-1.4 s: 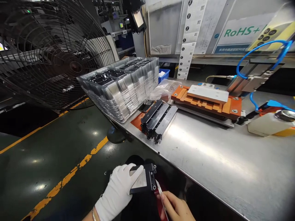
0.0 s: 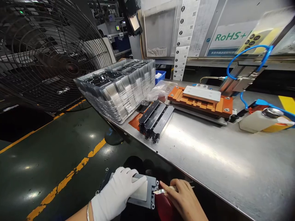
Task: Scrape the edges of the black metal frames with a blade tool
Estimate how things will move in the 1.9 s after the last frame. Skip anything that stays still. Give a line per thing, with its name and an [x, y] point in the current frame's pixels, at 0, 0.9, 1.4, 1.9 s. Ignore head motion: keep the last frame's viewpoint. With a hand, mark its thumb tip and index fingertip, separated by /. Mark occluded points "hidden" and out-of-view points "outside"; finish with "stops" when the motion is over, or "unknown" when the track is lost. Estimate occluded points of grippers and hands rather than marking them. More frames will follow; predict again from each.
slim metal blade tool: [170, 189] [164, 195] [161, 199] [160, 197]
left hand: [122, 192]/[145, 179] [124, 191]/[143, 175] [123, 188]/[142, 172] [124, 187]/[143, 171]

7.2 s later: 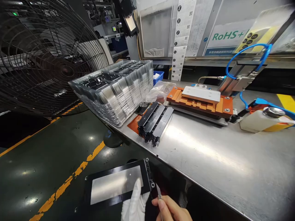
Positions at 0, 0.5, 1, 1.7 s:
black metal frame with silver center panel: [117, 185] [117, 185] [117, 184] [121, 181]
slim metal blade tool: hidden hidden [162, 190] [180, 195]

